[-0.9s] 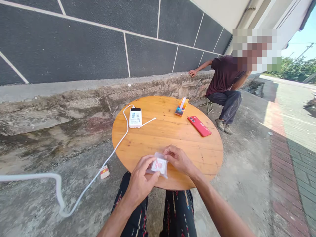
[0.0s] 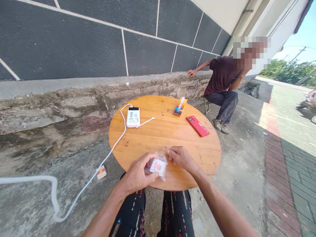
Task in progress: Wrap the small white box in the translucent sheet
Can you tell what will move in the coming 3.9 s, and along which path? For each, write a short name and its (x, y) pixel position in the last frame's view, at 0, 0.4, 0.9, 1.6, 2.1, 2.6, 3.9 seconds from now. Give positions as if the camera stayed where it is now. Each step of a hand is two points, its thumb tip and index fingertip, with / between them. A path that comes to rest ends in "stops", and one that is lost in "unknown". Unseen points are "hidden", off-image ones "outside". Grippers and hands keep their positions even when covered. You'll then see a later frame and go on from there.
small white box in translucent sheet: (158, 167) (157, 167) (158, 166) (156, 164) (155, 165) (155, 166) (160, 149)
left hand: (154, 173)/(159, 159) (153, 173)/(159, 159) (155, 171)/(158, 158) (156, 169)/(158, 157) (157, 169)/(158, 157) (153, 172)/(158, 159) (155, 155)/(157, 140)
right hand: (168, 151)/(169, 158) (162, 149)/(162, 152) (162, 151)/(164, 154) (163, 158)/(160, 162) (167, 170)/(159, 165) (168, 176)/(158, 169) (164, 157)/(164, 143)

